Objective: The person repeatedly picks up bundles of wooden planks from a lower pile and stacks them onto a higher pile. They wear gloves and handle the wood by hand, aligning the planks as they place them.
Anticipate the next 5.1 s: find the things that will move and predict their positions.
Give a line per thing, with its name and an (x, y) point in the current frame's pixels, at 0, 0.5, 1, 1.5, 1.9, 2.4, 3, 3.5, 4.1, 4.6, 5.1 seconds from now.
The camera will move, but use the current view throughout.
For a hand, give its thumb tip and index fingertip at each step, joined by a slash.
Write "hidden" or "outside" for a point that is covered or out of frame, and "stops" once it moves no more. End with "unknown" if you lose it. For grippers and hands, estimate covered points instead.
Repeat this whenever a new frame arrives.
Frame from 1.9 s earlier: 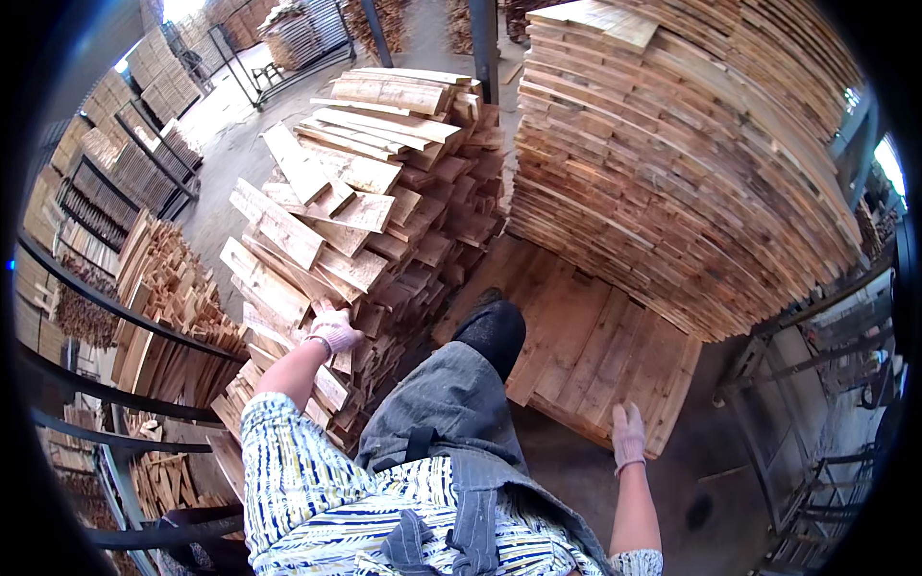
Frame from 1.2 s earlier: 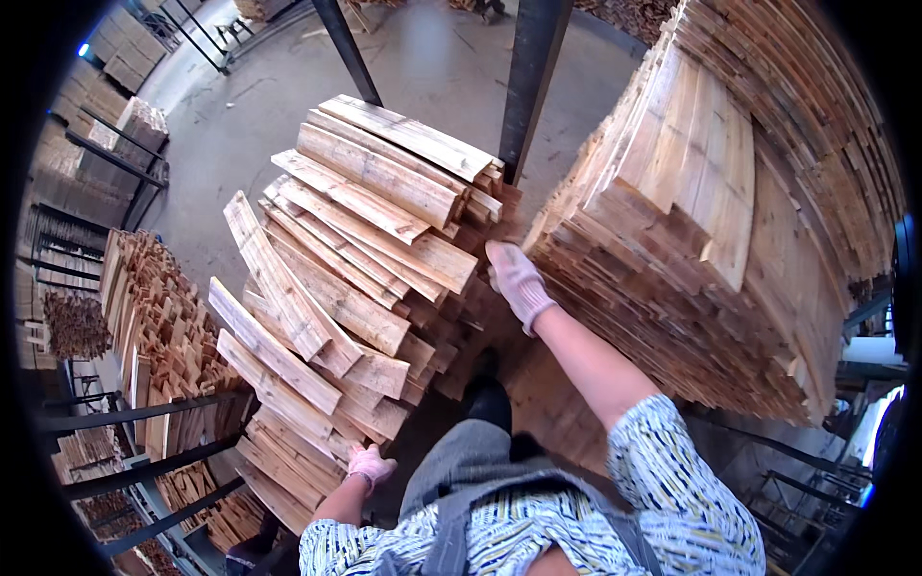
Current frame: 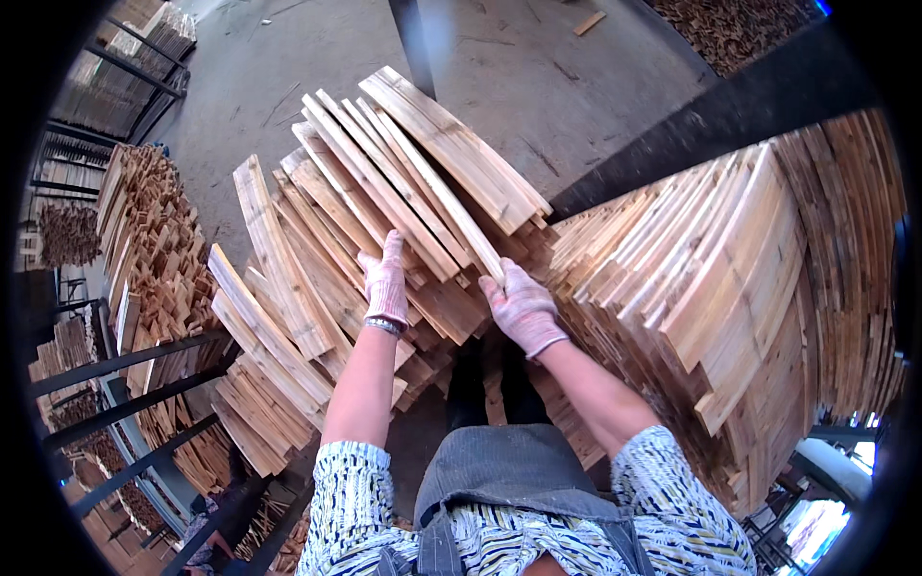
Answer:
bundle of wooden planks: (403, 187) (392, 191) (412, 193) (409, 280) (398, 303) (344, 259) (762, 295) (787, 429) (778, 418) (766, 386) (762, 350)
left hand: (394, 230)/(368, 248) (415, 236)/(366, 257) (427, 249)/(370, 267) (386, 338)/(388, 318) (389, 352)/(374, 333) (345, 399)/(362, 369) (795, 499)/(794, 442) (814, 459)/(807, 457) (810, 423)/(830, 378) (796, 360)/(820, 328) (792, 331)/(797, 287)
right hand: (483, 280)/(508, 266) (446, 248)/(477, 201) (463, 248)/(485, 209) (464, 343)/(455, 297) (416, 344)/(452, 309) (442, 397)/(460, 301) (799, 489)/(826, 443) (791, 464)/(802, 459) (804, 463)/(823, 453) (810, 402)/(826, 393) (809, 357)/(821, 348)

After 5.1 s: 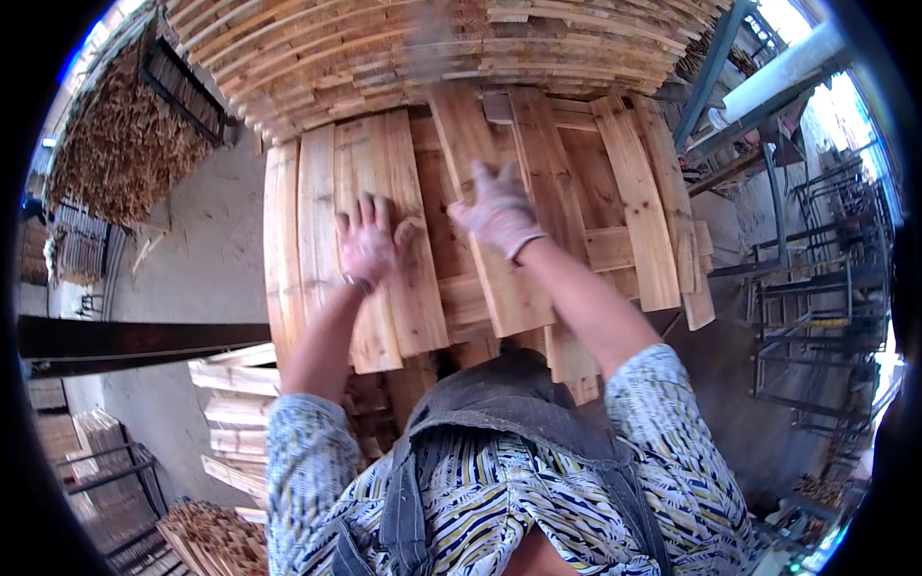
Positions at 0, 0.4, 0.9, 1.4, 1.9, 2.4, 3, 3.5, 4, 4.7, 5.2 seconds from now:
bundle of wooden planks: (483, 223) (512, 230) (553, 252) (537, 237) (491, 203) (526, 191) (579, 178) (661, 198) (623, 190) (612, 194) (624, 194)
left hand: (412, 229)/(380, 201) (400, 215)/(379, 192) (280, 260)/(284, 266) (291, 258)/(287, 264) (295, 224)/(287, 233) (294, 218)/(287, 231) (390, 182)/(349, 170) (608, 165)/(591, 153) (524, 169)/(466, 133) (519, 181)/(474, 155) (520, 184)/(472, 157)
right hand: (457, 208)/(483, 164) (516, 200)/(548, 158) (590, 238)/(606, 210) (537, 223)/(569, 179) (470, 180)/(496, 150) (530, 159)/(543, 143) (556, 163)/(563, 143) (634, 196)/(651, 173) (666, 197)/(689, 169) (602, 193)/(614, 167) (630, 192)/(638, 168)

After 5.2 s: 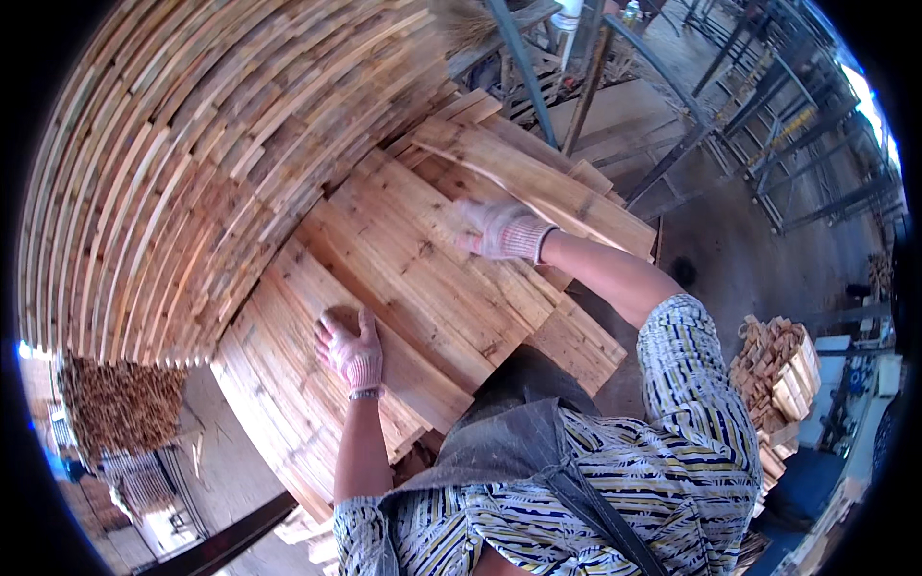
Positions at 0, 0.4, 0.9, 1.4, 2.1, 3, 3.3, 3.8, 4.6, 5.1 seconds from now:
bundle of wooden planks: (439, 266) (452, 256) (446, 273) (421, 293) (439, 252) (457, 279) (412, 273) stops
bundle of wooden planks: hidden hidden hidden hidden hidden (333, 532) (333, 532) (328, 538) (352, 565) outside
left hand: (366, 311)/(321, 314) (366, 304)/(320, 306) (386, 320)/(330, 313) (309, 323)/(291, 305) (408, 297)/(351, 287) (437, 371)/(406, 350) (383, 550)/(385, 541) (358, 542)/(365, 534) (361, 570)/(370, 561) outside
right hand: (464, 236)/(463, 197) (501, 194)/(499, 141) (433, 255)/(439, 213) (443, 278)/(435, 224) (486, 211)/(484, 160) (501, 216)/(496, 179) (357, 540)/(339, 536) (344, 519)/(321, 514) (397, 573)/(379, 551) outside/(332, 568)

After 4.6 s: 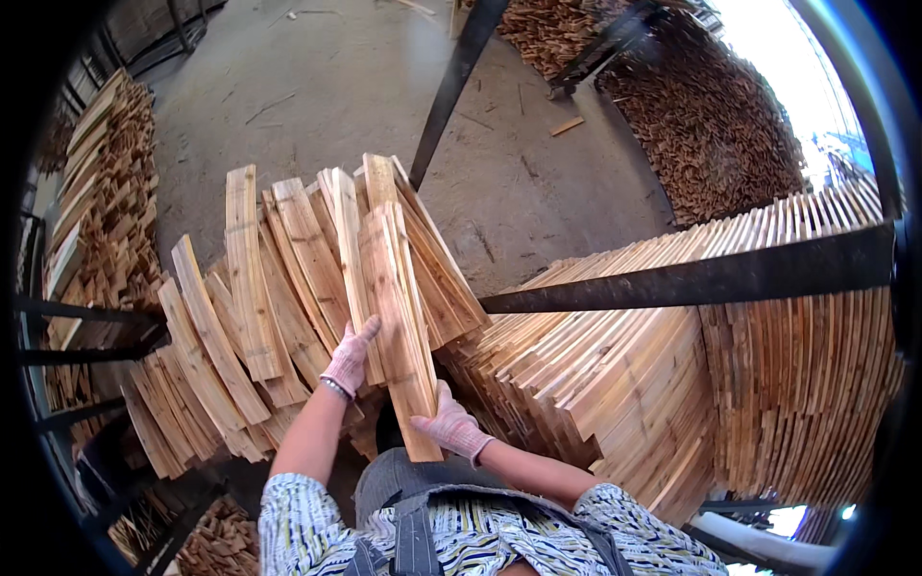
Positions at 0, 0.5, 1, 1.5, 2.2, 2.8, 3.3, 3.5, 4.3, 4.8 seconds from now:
bundle of wooden planks: (392, 302) (483, 308) (803, 461) (781, 457) (691, 489) (690, 503) (681, 500) (680, 497) (685, 501) hidden
wooden plank: hidden hidden hidden hidden hidden hidden hidden hidden (653, 505) (657, 524)
left hand: (379, 318)/(369, 316) (453, 389)/(459, 372) (718, 551)/(724, 489) (735, 502)/(732, 472) (685, 460)/(698, 423) (682, 455)/(698, 429) (676, 458)/(691, 431) (675, 460)/(689, 435) (694, 488)/(711, 457) (700, 479)/(724, 441)
right hand: (413, 419)/(441, 382) (543, 471)/(558, 400) (697, 544)/(746, 513) (730, 533)/(763, 509) (704, 513)/(711, 510) (705, 523)/(716, 517) (699, 513)/(703, 510) (694, 513)/(699, 510) (682, 512)/(701, 504) (676, 546)/(699, 527)

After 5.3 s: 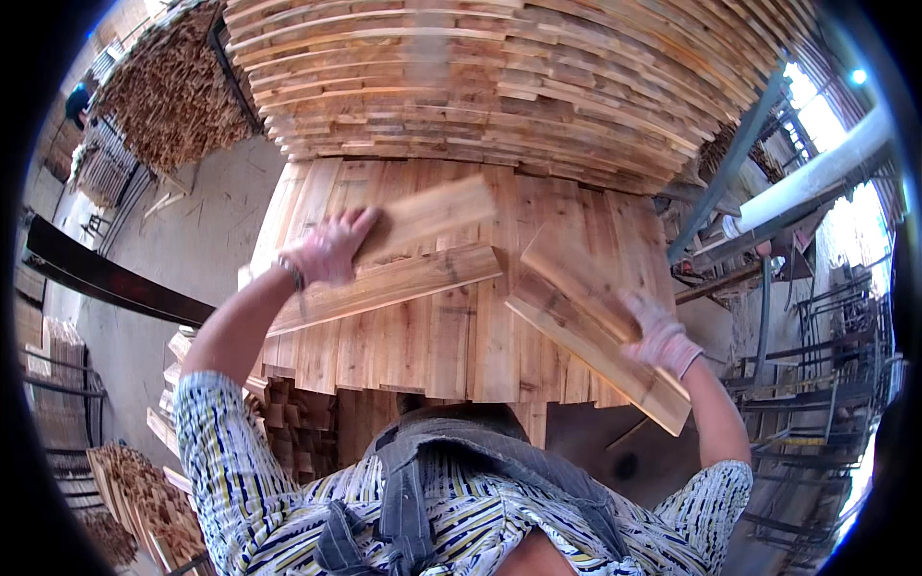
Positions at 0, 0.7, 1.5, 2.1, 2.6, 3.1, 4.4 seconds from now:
wooden plank: (382, 230) (376, 181) (379, 169) stops
wooden plank: (602, 302) (556, 200) (572, 196) stops
wooden plank: (382, 288) (382, 288) (382, 288) (361, 289) (302, 413) (329, 396) (362, 372)
wooden plank: (598, 353) (598, 353) (598, 353) (639, 371) (583, 402) (632, 417) (593, 334)
left hand: (350, 264)/(374, 204) (372, 183)/(376, 155) (390, 210)/(385, 174) (396, 306)/(348, 268) (260, 394)/(273, 391) (286, 372)/(307, 367) (371, 409)/(372, 352)
right hand: (625, 351)/(622, 295) (580, 225)/(560, 183) (562, 304)/(569, 255) (645, 358)/(656, 343) (630, 404)/(625, 400) (671, 409)/(676, 407) (611, 386)/(599, 342)

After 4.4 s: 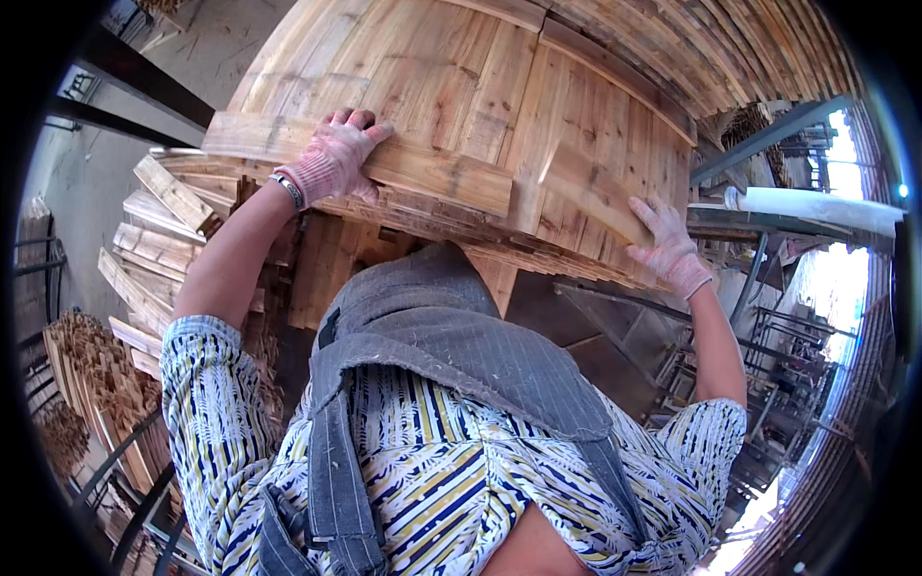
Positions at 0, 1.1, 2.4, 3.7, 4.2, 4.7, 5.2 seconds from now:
wooden plank: (360, 158) (346, 134) stops
bundle of wooden planks: hidden (142, 295) (147, 286) (152, 91) (541, 88) (488, 64) (377, 43)
left hand: (363, 197)/(387, 128) (160, 314)/(147, 344) (193, 302)/(189, 320) (190, 195)/(220, 161) (471, 17)/(469, 30) (450, 55)/(416, 2) (364, 25)/outside
right hand: (633, 252)/(633, 200) (272, 296)/(284, 308) (203, 285)/(222, 268) (268, 88)/(260, 112) (621, 122)/(645, 127) (529, 123)/(569, 91) (356, 65)/(421, 26)

